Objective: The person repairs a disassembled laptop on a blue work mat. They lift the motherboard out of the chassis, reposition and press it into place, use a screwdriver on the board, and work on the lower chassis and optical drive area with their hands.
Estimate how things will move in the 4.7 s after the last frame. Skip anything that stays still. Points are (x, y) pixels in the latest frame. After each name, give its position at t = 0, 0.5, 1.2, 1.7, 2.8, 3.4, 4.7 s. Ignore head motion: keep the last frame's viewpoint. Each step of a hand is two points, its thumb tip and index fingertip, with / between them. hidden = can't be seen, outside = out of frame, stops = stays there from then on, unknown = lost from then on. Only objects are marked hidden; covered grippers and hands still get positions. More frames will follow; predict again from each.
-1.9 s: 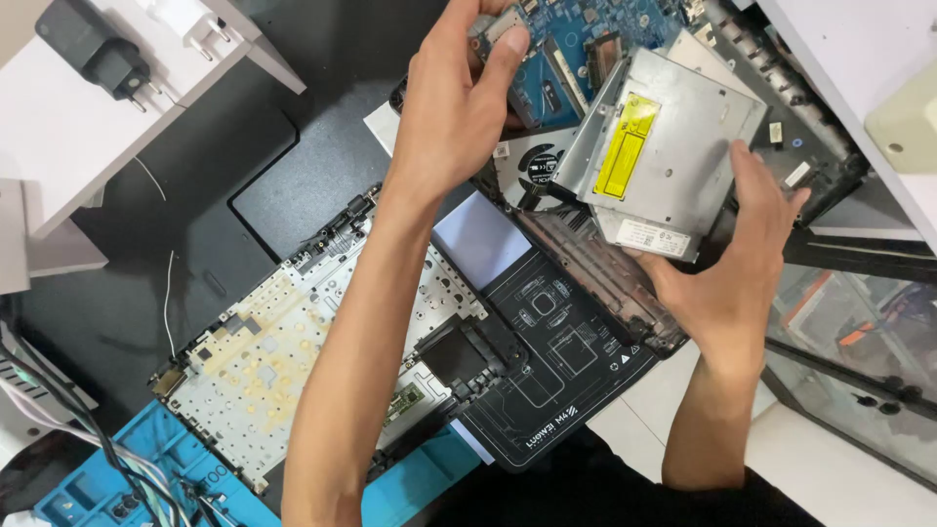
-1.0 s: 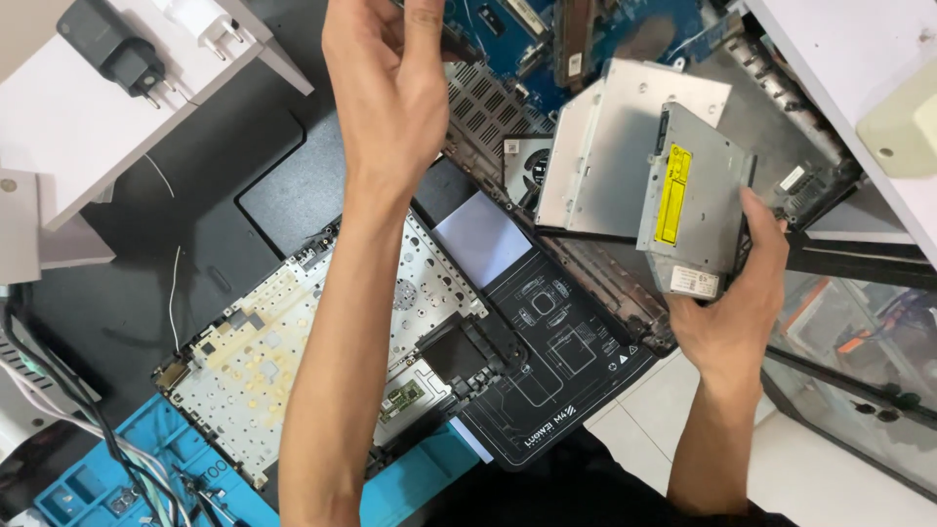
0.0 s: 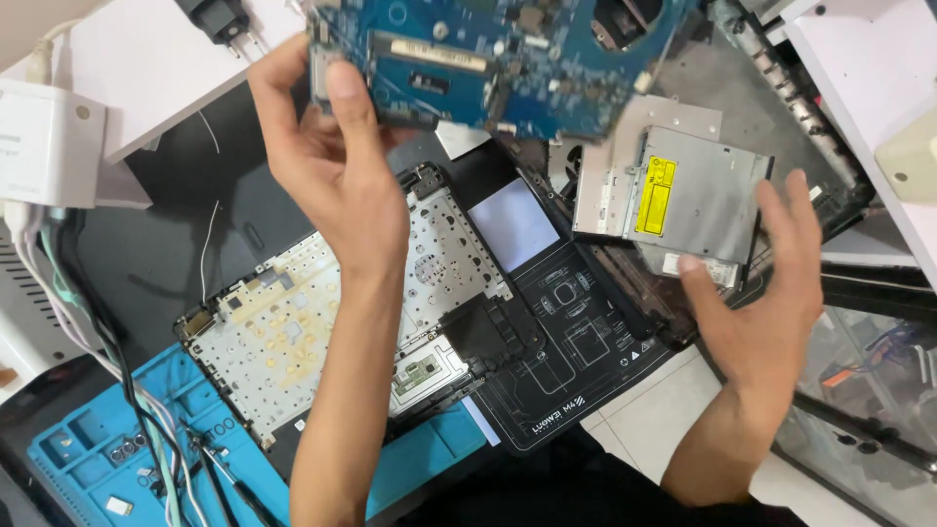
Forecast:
blue laptop motherboard: (490, 51) (412, 264) (406, 333) (412, 341) (417, 351) stops
narrow black wired speaker: hidden hidden (263, 375) (237, 426) (358, 451) (267, 510) (299, 490)
square black wired speaker: hidden hidden (374, 291) (374, 291) (390, 312) (485, 307) (450, 327)
left hand: (338, 67)/(323, 47) (307, 347)/(297, 327) (280, 402)/(251, 379) (259, 409)/(226, 397) (366, 449)/(356, 408) (246, 498)/(234, 471) (300, 479)/(285, 481)
right hand: (673, 268)/(754, 192) (519, 278)/(527, 215) (486, 325)/(479, 272) (484, 332)/(475, 280) (513, 343)/(501, 299) (578, 293)/(574, 262) (564, 299)/(524, 265)

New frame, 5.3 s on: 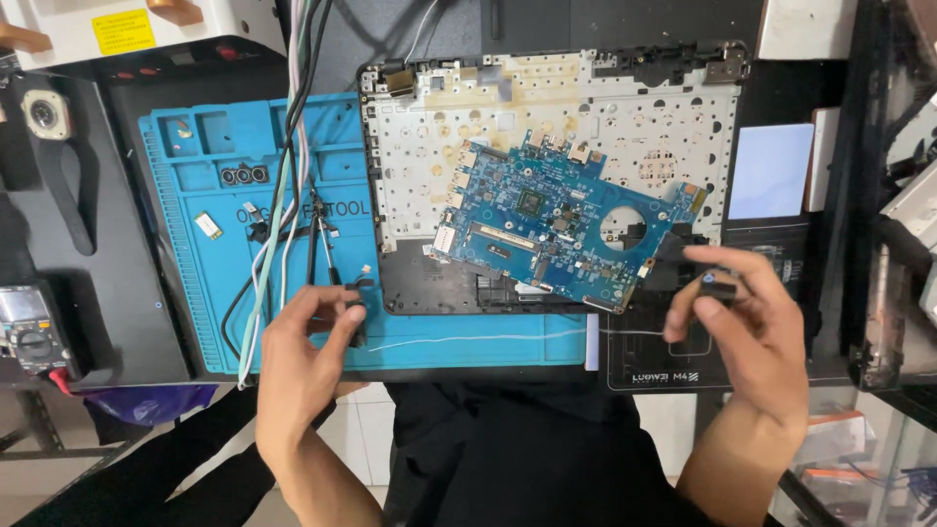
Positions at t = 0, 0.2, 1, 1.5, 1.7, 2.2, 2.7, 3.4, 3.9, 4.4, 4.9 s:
blue laptop motherboard: (562, 221) (562, 221) (562, 221) (564, 220) (553, 219) (478, 171) (486, 166) (477, 162) (353, 176) (364, 167) (361, 169)
narrow black wired speaker: (353, 318) (353, 319) (362, 301) (368, 289) stops
square black wired speaker: (716, 290) (649, 316) (672, 311) (668, 314) (668, 317) (671, 329) hidden hidden hidden hidden hidden
left hand: (363, 311)/(353, 298) (355, 307)/(345, 294) (471, 228)/(440, 192) (469, 224)/(449, 204) (455, 227)/(437, 204) (390, 211)/(371, 197) (393, 206)/(376, 191) (385, 204)/(364, 180) (273, 245)/(255, 221) (281, 239)/(264, 216) (281, 241)/(264, 220)
right hand: (705, 300)/(700, 255) (642, 325)/(628, 286) (659, 327)/(664, 290) (651, 327)/(663, 297) (651, 327)/(663, 304) (657, 325)/(662, 309) (589, 227)/(613, 160) (581, 214)/(599, 154) (550, 213)/(571, 146) (552, 222)/(558, 183) (549, 224)/(599, 160)

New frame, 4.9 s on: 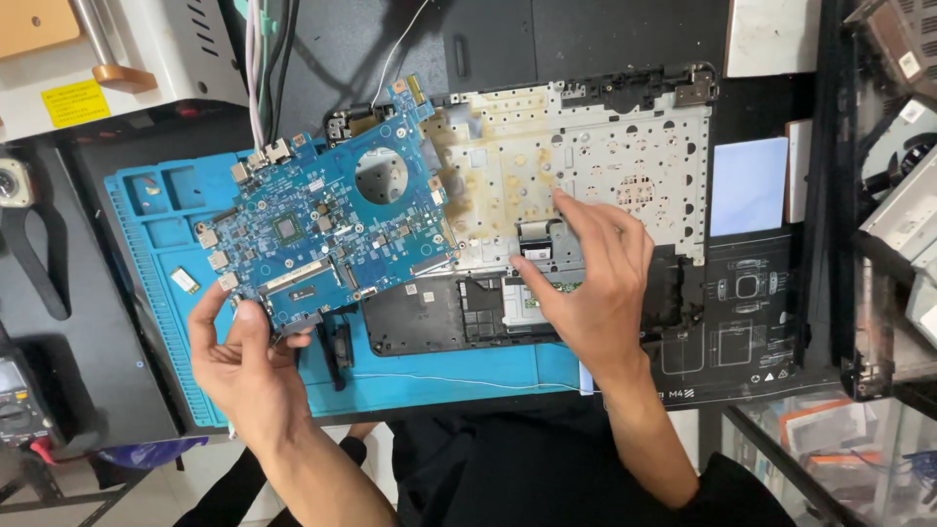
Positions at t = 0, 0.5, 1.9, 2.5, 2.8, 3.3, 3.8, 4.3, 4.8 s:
blue laptop motherboard: (325, 220) (329, 221) (267, 235) (240, 245) (237, 252) (248, 247) (242, 249) (240, 250) (252, 252)
left hand: (248, 305)/(229, 284) (249, 305)/(228, 282) (194, 330)/(179, 312) (170, 344)/(153, 325) (165, 356)/(146, 333) (181, 345)/(162, 324) stops
right hand: (518, 262)/(559, 199) (517, 269)/(560, 194) (458, 206)/(484, 116) (437, 224)/(437, 145) (410, 217)/(413, 131) (393, 229)/(385, 143) (396, 231)/(386, 146) (394, 234)/(386, 148) (395, 231)/(379, 153)

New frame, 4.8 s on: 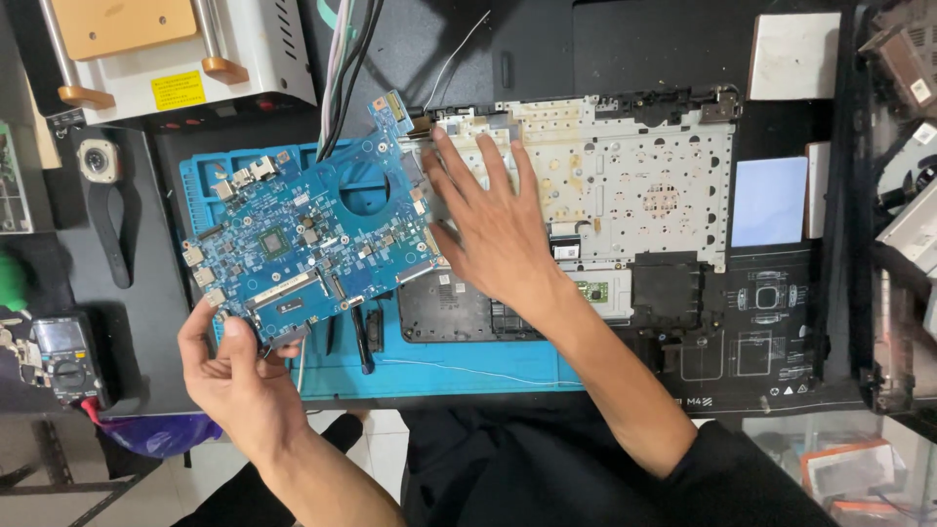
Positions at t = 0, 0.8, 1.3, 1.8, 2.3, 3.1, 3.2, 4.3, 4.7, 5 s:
blue laptop motherboard: (310, 234) (307, 238) (291, 242) (286, 251) (310, 249) (467, 186) (463, 184) (474, 179) (474, 171) (469, 161)
left hand: (231, 319)/(215, 299) (228, 325)/(210, 303) (211, 334)/(195, 314) (208, 343)/(190, 323) (230, 331)/(213, 314) (387, 240)/(356, 218) (384, 237)/(353, 215) (394, 231)/(363, 213) (394, 214)/(362, 195) (390, 207)/(358, 189)
right hand: (436, 230)/(431, 156) (431, 233)/(427, 153) (423, 229)/(424, 157) (421, 242)/(421, 167) (527, 231)/(507, 191) (595, 256)/(606, 222) (598, 251)/(608, 222) (600, 242)/(607, 220) stops

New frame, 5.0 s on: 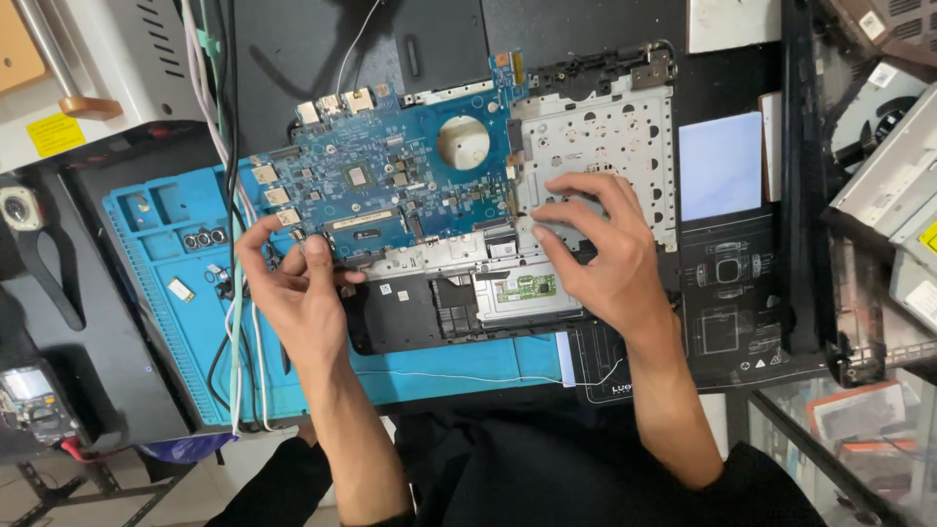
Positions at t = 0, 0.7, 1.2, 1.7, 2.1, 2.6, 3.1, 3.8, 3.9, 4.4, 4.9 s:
blue laptop motherboard: (392, 171) (408, 178) (408, 178) stops
left hand: (315, 237)/(281, 222) (327, 236)/(293, 219) (330, 239)/(299, 224) (331, 255)/(310, 239) (329, 264)/(312, 247) (327, 264)/(321, 256) (326, 260)/(313, 249) (335, 255)/(293, 225) (337, 253)/(295, 224) (333, 257)/(302, 230) (330, 255)/(315, 243)
right hand: (539, 234)/(540, 216) (542, 227)/(542, 210) (529, 235)/(532, 196) (524, 245)/(523, 197) (524, 238)/(524, 201) (529, 237)/(529, 202) (524, 240)/(529, 208) (521, 244)/(519, 208) (522, 245)/(520, 209) (532, 227)/(542, 152) (523, 242)/(548, 145)

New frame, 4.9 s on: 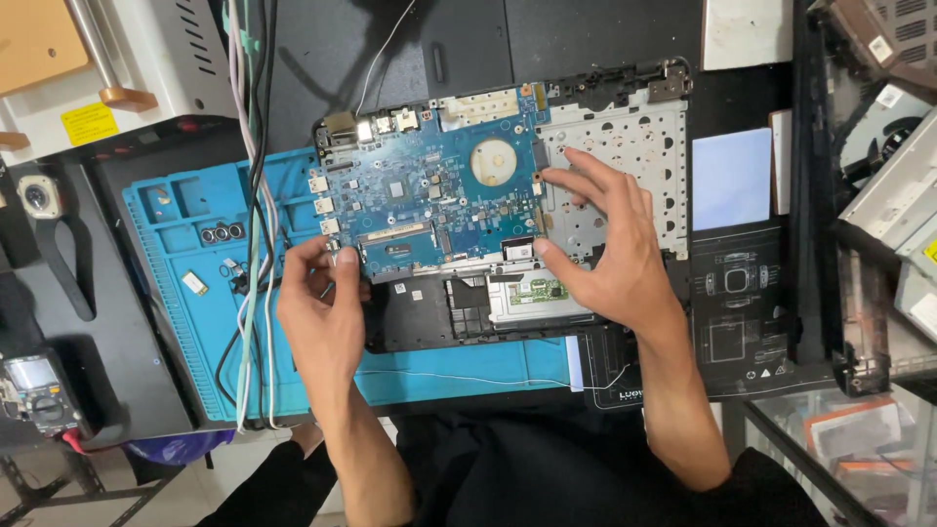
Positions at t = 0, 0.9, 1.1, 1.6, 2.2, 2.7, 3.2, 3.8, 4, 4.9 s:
blue laptop motherboard: (430, 187) (292, 171) (297, 171) (299, 180) (305, 182) (306, 188) (307, 190) (300, 188) (302, 189) (402, 189)
left hand: (349, 252)/(333, 240) (241, 287)/(217, 284) (243, 289)/(212, 282) (244, 294)/(219, 288) (245, 293)/(218, 285) (248, 296)/(222, 287) (248, 297)/(222, 288) (243, 296)/(216, 288) (242, 298)/(218, 291) (320, 268)/(297, 257)
right hand: (541, 247)/(572, 153) (517, 214)/(510, 160) (517, 217)/(515, 161) (516, 201)/(539, 133) (515, 201)/(538, 129) (515, 199)/(535, 125) (512, 202)/(523, 132) (513, 201)/(523, 132) (524, 204)/(534, 126) (528, 268)/(540, 218)

